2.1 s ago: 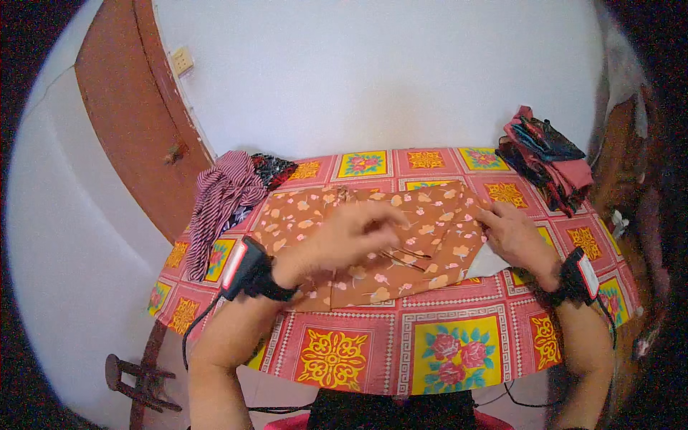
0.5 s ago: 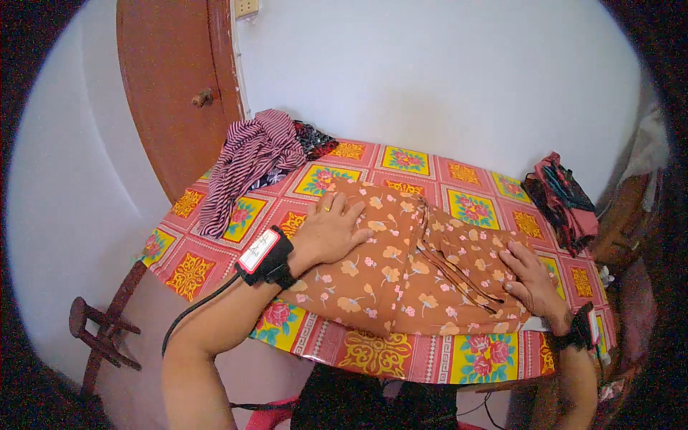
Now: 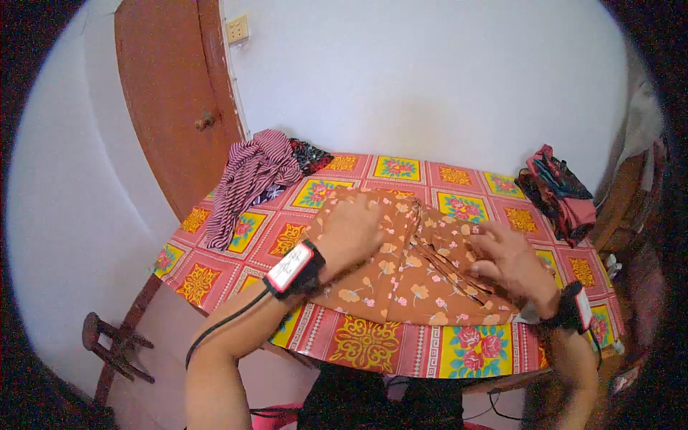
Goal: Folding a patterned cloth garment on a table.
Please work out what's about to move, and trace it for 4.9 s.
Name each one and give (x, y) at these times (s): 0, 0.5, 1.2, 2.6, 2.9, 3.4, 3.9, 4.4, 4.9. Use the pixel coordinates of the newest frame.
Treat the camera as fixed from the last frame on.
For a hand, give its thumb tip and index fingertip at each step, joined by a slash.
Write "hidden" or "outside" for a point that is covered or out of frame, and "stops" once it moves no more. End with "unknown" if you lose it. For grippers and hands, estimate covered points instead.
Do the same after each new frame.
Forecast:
brown floral dress: (411, 264) (424, 256) (425, 247) (377, 245) (374, 244) (393, 250) (405, 259) (387, 260) (396, 262)
left hand: (386, 231)/(373, 211) (400, 242)/(394, 226) (400, 228)/(406, 211) (242, 211)/(249, 195) (227, 216)/(239, 202) (239, 229)/(252, 216) (386, 297)/(396, 254) (204, 271)/(194, 253) (337, 196)/(335, 179)
right hand: (474, 272)/(476, 239) (470, 282)/(474, 251) (474, 272)/(476, 242) (473, 278)/(475, 248) (470, 282)/(474, 241) (506, 291)/(502, 246) (503, 294)/(501, 253) stops

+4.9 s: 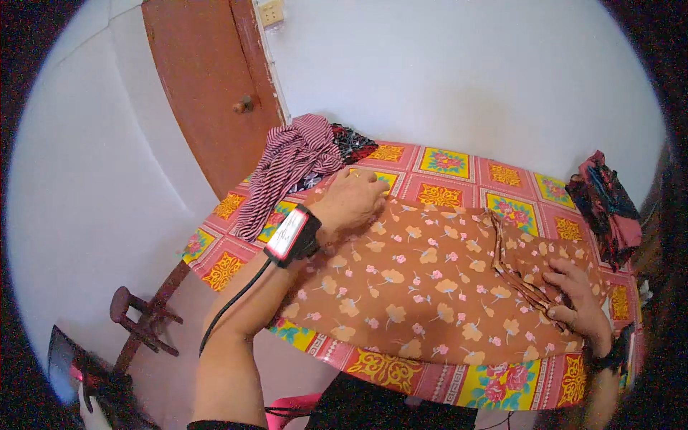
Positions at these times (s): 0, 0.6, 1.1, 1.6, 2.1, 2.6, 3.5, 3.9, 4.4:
brown floral dress: (441, 279) (442, 285) (443, 286) (459, 286) stops
left hand: (384, 206)/(382, 189) (365, 204)/(369, 194) (361, 192)/(360, 182) (412, 255)/(422, 220) (338, 206)/(338, 188) (477, 312)/(493, 279) (496, 355)/(520, 309) (486, 361)/(512, 314) (329, 316)/(344, 273)
right hand: (547, 319)/(550, 278) (547, 326)/(551, 285) (542, 318)/(546, 272) (570, 288)/(576, 260) (597, 264)/(597, 255) (533, 328)/(544, 271) (568, 381)/(595, 331) (568, 377)/(593, 329) (554, 394)/(571, 352)

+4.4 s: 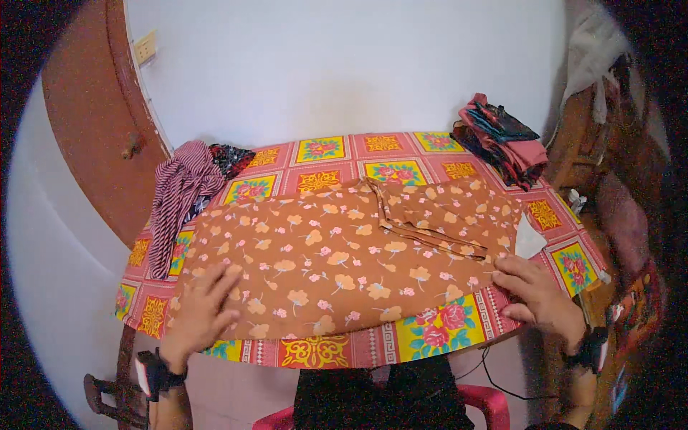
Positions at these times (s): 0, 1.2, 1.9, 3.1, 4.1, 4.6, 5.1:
brown floral dress: (346, 256) (355, 271) (369, 253) (359, 270) (349, 261) stops
left hand: (242, 321)/(239, 276) (404, 244)/(403, 217) (388, 161)/(393, 156) (438, 213)/(434, 181) (311, 206)/(306, 188) (383, 267)/(383, 227) (385, 273)/(388, 229)
right hand: (502, 321)/(498, 277) (476, 239)/(470, 227) (459, 139)/(455, 134) (446, 188)/(442, 169) (449, 189)/(453, 171) (398, 259)/(385, 199) (447, 247)/(439, 205)

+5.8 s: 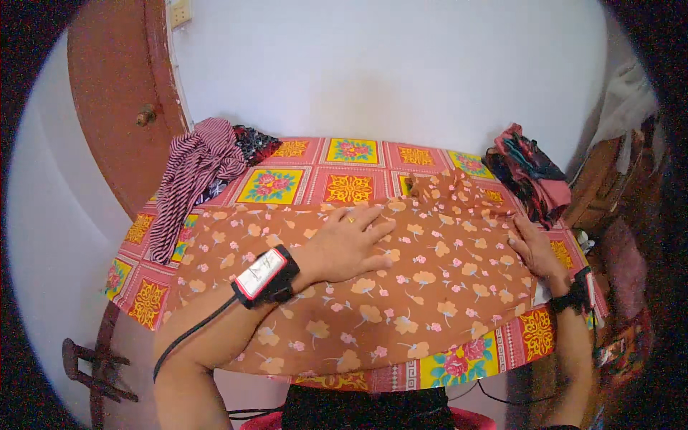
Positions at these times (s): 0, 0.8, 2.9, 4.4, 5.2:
brown floral dress: (368, 285) (374, 273) (388, 297) (367, 264) (367, 264)
left hand: (385, 265)/(390, 222) (414, 199)/(400, 192) (484, 236)/(480, 216) (421, 258)/(424, 211) (429, 300)/(450, 252)
right hand: (511, 241)/(516, 219) (465, 183)/(465, 172) (488, 237)/(484, 210) (492, 239)/(496, 212) (466, 250)/(463, 217)

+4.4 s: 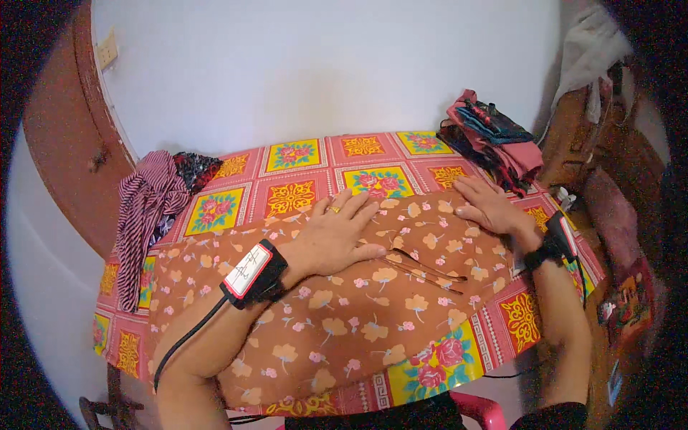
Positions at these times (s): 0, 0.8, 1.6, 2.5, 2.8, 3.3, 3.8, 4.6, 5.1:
brown floral dress: (333, 296) (333, 296) (333, 296) (333, 296) (333, 296) (333, 296) (345, 285) (389, 280) (349, 237)
left hand: (379, 252)/(373, 202) (395, 295)/(409, 239) unknown
right hand: (456, 214)/(456, 184) (428, 233)/(419, 198) (451, 212)/(442, 186) (437, 229)/(434, 187) (450, 221)/(449, 189) (471, 192)/(475, 161) (452, 216)/(449, 187) (460, 206)/(463, 175) (450, 211)/(451, 176)

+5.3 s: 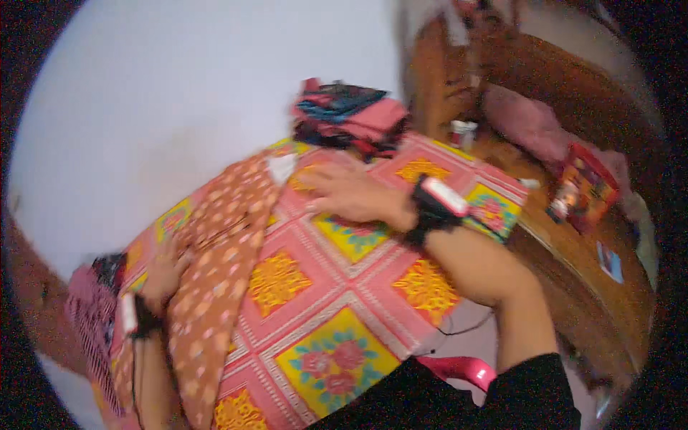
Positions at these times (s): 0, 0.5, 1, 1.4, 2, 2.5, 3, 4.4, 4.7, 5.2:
brown floral dress: (210, 285) (208, 303) (200, 318) (189, 326) (168, 359) (123, 351) (122, 305) (218, 270) stops
left hand: (195, 257)/(186, 224) (196, 258)/(176, 239) (142, 366)/(130, 347) (137, 381)/(127, 372) (132, 394)/(123, 377) unknown
right hand: (317, 218)/(300, 188) (331, 205)/(323, 177) (332, 201)/(317, 174) (232, 416)/(185, 408) outside unknown

